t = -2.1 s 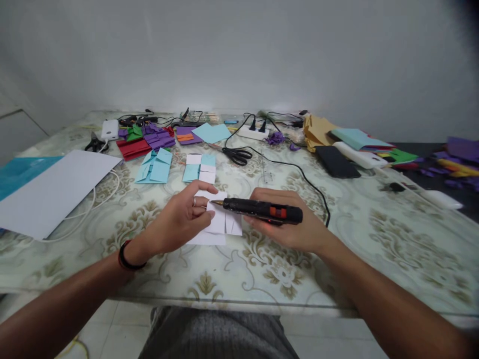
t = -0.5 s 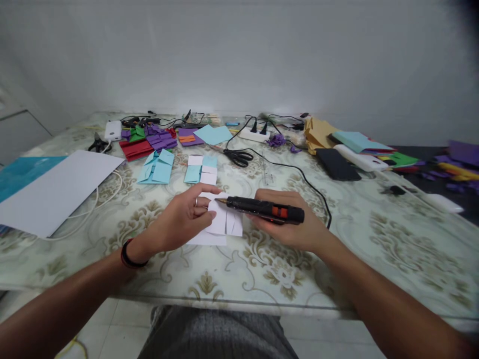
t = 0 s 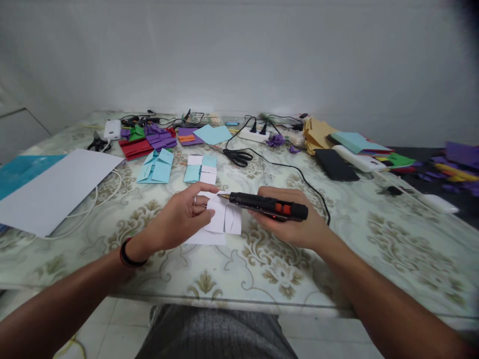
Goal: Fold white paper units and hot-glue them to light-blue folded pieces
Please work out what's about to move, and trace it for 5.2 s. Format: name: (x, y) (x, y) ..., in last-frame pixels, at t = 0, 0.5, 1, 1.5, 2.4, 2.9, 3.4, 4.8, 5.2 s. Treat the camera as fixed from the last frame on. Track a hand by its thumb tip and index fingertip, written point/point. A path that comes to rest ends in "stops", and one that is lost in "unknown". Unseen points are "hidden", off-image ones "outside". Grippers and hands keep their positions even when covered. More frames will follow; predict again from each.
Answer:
left hand: (218, 216)/(220, 195) (218, 216)/(218, 198) (217, 213)/(218, 196) (215, 209)/(217, 193) (216, 213)/(219, 192) (216, 213)/(218, 193) (216, 211)/(217, 192) (215, 208)/(214, 193) (214, 206)/(214, 193)

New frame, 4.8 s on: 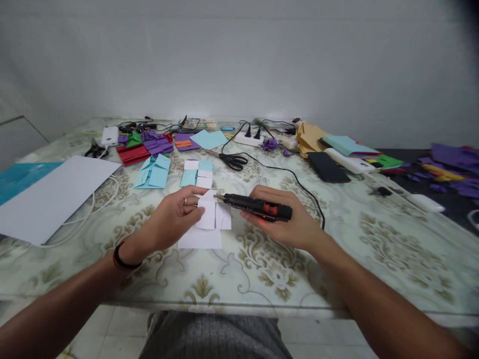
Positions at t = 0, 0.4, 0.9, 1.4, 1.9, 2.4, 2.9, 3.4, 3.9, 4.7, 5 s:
black hot glue gun: (257, 205) (258, 204) (255, 186) (248, 196) (253, 195) stops
folded white paper unit: (213, 212) (213, 213) (214, 215) (217, 224) (219, 230) (219, 230) (221, 233) (220, 234) (217, 233) (213, 229) (212, 229)
left hand: (209, 212)/(209, 198) (209, 211)/(209, 198) (208, 214)/(208, 198) (213, 221)/(215, 201) (216, 225)/(221, 201) (215, 229)/(223, 204) (221, 226)/(225, 204) (220, 222)/(214, 230) (215, 216)/(208, 229) (213, 222)/(208, 230) (218, 224)/(212, 233)
right hand: (240, 211)/(258, 218) (242, 209)/(258, 215) (248, 195)/(257, 197) (251, 186)/(246, 188) (222, 202)/(224, 212) (217, 221)/(218, 217) (217, 227)/(219, 219) (217, 227)/(218, 218) (215, 227)/(222, 226) (215, 223)/(224, 225) (217, 222)/(226, 226)

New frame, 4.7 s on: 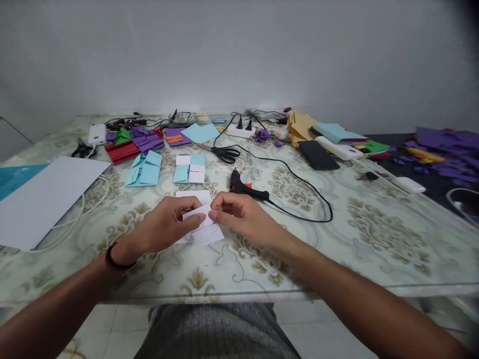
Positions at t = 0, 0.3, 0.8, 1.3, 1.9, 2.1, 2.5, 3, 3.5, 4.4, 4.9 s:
folded white paper unit: (204, 222) (203, 222) (200, 214) (199, 214) (199, 213) (197, 213) (199, 212) (203, 211) (205, 214) (197, 209) (194, 207)
left hand: (204, 216)/(200, 224) (209, 217)/(204, 226) (206, 211)/(203, 216) (207, 215)/(200, 221) (207, 214)/(201, 220) (206, 211)/(201, 216) (206, 212)/(200, 217) (205, 207)/(193, 220) (207, 217)/(200, 225) (197, 194)/(189, 197) (194, 194)/(190, 195)
right hand: (205, 217)/(215, 218) (207, 215)/(216, 219) (208, 208)/(217, 214) (202, 217)/(213, 221) (207, 212)/(215, 216) (209, 211)/(216, 216) (206, 216)/(215, 223) (207, 214)/(215, 223) (206, 216)/(212, 224) (206, 213)/(219, 222) (242, 187)/(245, 181)

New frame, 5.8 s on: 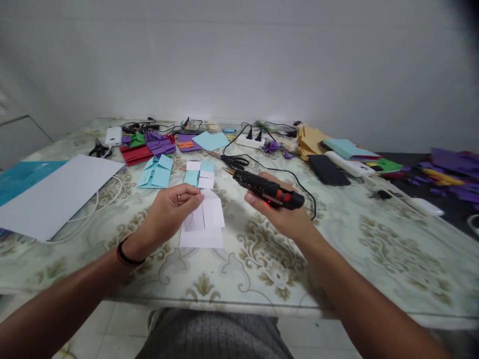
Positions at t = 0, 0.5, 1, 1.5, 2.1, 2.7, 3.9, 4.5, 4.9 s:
black hot glue gun: (265, 188) (250, 208) (251, 207) (250, 208) (251, 208) (254, 205) (255, 204) (251, 206) (250, 207)
left hand: (206, 198)/(203, 201) (206, 198)/(202, 205) (206, 199)/(203, 205) (207, 202)/(204, 206) (206, 201)/(203, 206) (204, 200)/(201, 202) (198, 193)/(194, 196) (201, 195)/(196, 202) (202, 198)/(198, 203)
right hand: (243, 194)/(256, 198) (231, 213)/(245, 220) (233, 212)/(249, 220) (233, 215)/(249, 222) (235, 214)/(250, 222) (236, 209)/(252, 219) (238, 209)/(251, 218) (232, 211)/(245, 219) (233, 211)/(248, 220)

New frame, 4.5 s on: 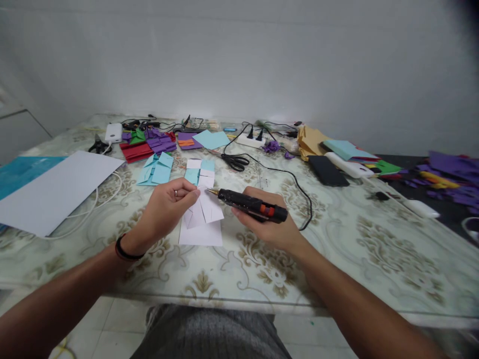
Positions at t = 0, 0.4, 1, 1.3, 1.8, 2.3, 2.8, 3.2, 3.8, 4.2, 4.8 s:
black hot glue gun: (251, 204) (251, 205) (249, 204) (248, 205) (246, 207) (246, 207) (250, 203) (252, 203) (249, 201) (247, 198) (244, 196)
right hand: (232, 209)/(245, 217) (233, 210)/(248, 218) (233, 211)/(248, 219) (233, 212)/(244, 219) (233, 214)/(241, 221) (234, 214)/(246, 221) (235, 210)/(249, 217) (235, 208)/(249, 216) (233, 206)/(241, 212) (233, 203)/(243, 208) (245, 202)/(247, 192)

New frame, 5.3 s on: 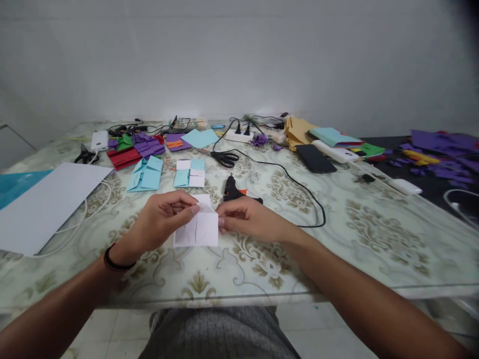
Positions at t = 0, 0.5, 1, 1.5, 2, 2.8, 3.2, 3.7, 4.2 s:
left hand: (198, 208)/(199, 212) (197, 201)/(196, 205) (201, 206)/(201, 210) (198, 205)/(202, 212) (203, 212)/(205, 211) (207, 216)/(204, 223) stops
right hand: (213, 223)/(215, 231) (214, 210)/(207, 201) (216, 213)/(208, 203) (214, 216)/(209, 214) (208, 218)/(211, 208) (205, 222)/(216, 218) (205, 221)/(220, 223) (207, 216)/(216, 220) (209, 216)/(217, 222)

